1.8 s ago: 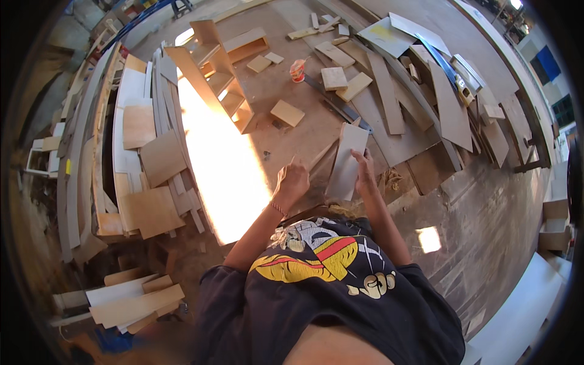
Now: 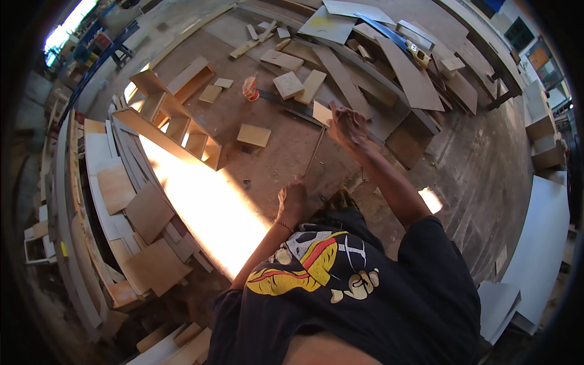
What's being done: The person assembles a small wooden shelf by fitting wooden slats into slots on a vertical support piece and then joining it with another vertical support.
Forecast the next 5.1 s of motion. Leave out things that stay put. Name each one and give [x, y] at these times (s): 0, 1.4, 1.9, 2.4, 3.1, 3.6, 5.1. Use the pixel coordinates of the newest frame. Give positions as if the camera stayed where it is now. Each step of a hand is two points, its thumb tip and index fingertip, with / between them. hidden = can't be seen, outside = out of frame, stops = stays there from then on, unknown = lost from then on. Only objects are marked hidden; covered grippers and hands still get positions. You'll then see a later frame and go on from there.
white-faced rectangular sanding block: [343, 125] [337, 127] [329, 141] [326, 152] [343, 129] [344, 128] [335, 129]
right hand: [330, 124]/[332, 109] [324, 127]/[331, 117] [320, 142]/[325, 127] [319, 152]/[324, 141] [330, 129]/[333, 116] [332, 130]/[329, 113] [322, 131]/[328, 120]

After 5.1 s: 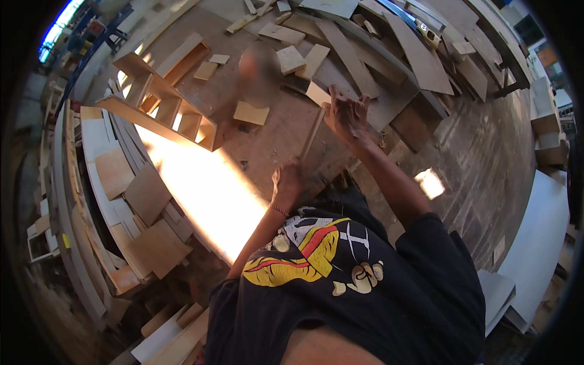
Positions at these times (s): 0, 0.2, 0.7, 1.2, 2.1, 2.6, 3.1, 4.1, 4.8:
white-faced rectangular sanding block: [339, 108] [322, 147] [355, 115] [334, 136] [339, 105] [331, 101] [315, 157] [318, 150] [277, 110]
long plywood plank: [304, 156] [302, 161] [305, 157] [305, 159] [297, 164] [290, 171] [297, 154] [299, 151] [289, 157]
left hand: [299, 167]/[296, 166] [297, 168]/[296, 167] [300, 168]/[297, 169] [299, 168]/[297, 169] [294, 164]/[288, 161] [290, 162]/[281, 158] [294, 161]/[294, 159] [295, 163]/[294, 160] [291, 152]/[287, 152]
right hand: [326, 109]/[332, 98] [316, 140]/[322, 127] [343, 117]/[351, 105] [327, 136]/[330, 124] [312, 99]/[312, 86] [302, 97]/[301, 87] [315, 142]/[320, 131] [320, 131]/[323, 115] [278, 91]/[289, 73]

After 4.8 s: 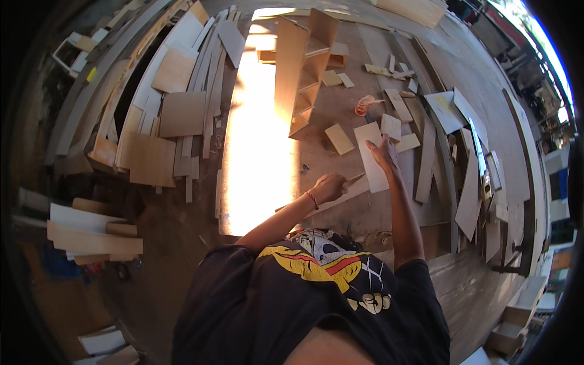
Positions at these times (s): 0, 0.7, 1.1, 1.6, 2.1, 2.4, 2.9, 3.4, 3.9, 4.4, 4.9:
white-faced rectangular sanding block: [372, 157] [363, 149] stops
long plywood plank: [342, 193] [326, 192] stops
wooden shelf unit with dividers: [306, 75] [306, 75] [305, 71] [301, 73] [304, 74] [300, 76] [291, 76] [294, 74] stops
left hand: [343, 190]/[340, 188] [297, 144]/[268, 119] [299, 140]/[273, 119] [300, 139]/[275, 120] [298, 137]/[275, 121] [292, 138]/[281, 127] [290, 138]/[275, 121] [293, 139]/[279, 124] [295, 139]/[269, 119] stops
right hand: [370, 142]/[386, 137] [345, 50]/[352, 46] [320, 23]/[323, 28] [307, 28]/[312, 36] [311, 29]/[314, 40] [332, 43]/[323, 47] [335, 39]/[333, 34] [319, 33]/[322, 48] [322, 36]/[323, 43] stops

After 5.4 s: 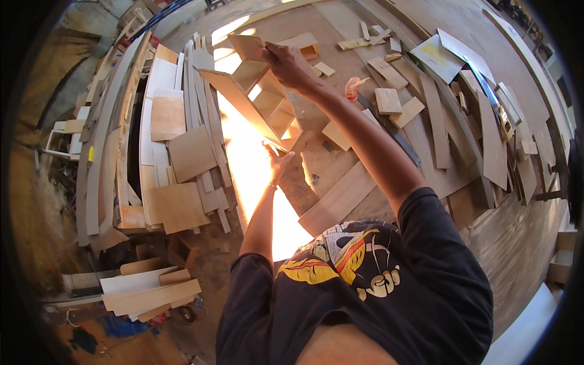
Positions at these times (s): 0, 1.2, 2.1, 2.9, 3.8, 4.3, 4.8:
left hand: [291, 152]/[263, 141] [267, 151]/[252, 137] [261, 105]/[269, 114] [264, 103]/[271, 110] [268, 101]/[273, 112] stops
right hand: [258, 50]/[261, 50] [256, 98]/[250, 58] [254, 98]/[247, 61] [257, 97]/[249, 57] [257, 96]/[246, 56] [264, 95]/[254, 54] [260, 99]/[251, 57]

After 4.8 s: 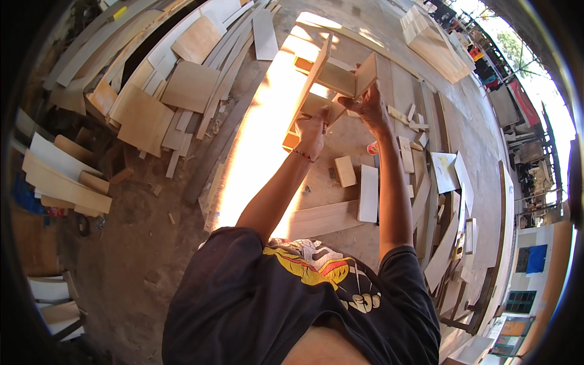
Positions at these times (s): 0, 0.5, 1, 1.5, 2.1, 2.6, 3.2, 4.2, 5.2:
left hand: [327, 106]/[322, 114] [323, 106]/[319, 113] [294, 108]/[275, 88] [313, 100]/[308, 77] [314, 90]/[307, 87] [314, 89]/[305, 90] [320, 93]/[316, 72] [320, 92]/[315, 74] [330, 105]/[320, 75]
right hand: [336, 101]/[356, 67] [332, 102]/[352, 63] [329, 107]/[347, 67] [334, 121]/[345, 120] [303, 99]/[303, 97] [300, 101]/[297, 99] [305, 101]/[308, 97] [307, 103]/[317, 99] [308, 158]/[329, 135]

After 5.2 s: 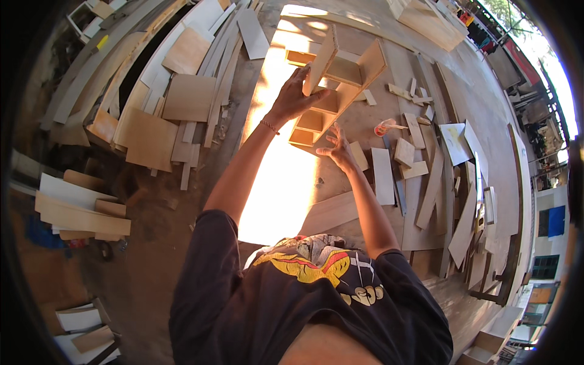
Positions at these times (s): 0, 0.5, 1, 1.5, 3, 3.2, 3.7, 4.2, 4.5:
wooden shelf unit with dividers: [332, 89] [328, 94] [348, 100] [331, 96] [335, 95] [330, 97] [343, 103] [344, 104] [345, 94]
left hand: [329, 95]/[314, 66] [294, 149]/[288, 119] [310, 140]/[301, 127] [289, 141]/[284, 139] [304, 138]/[303, 129] [304, 141]/[305, 136] [300, 147]/[299, 115] [302, 152]/[300, 121] [305, 148]/[303, 110]
right hand: [317, 150]/[334, 123] [309, 142]/[313, 121] [327, 144]/[329, 130] [313, 143]/[314, 127] [326, 143]/[335, 113] [323, 143]/[330, 116] [325, 148]/[326, 129] [326, 148]/[330, 132] [328, 145]/[333, 117]

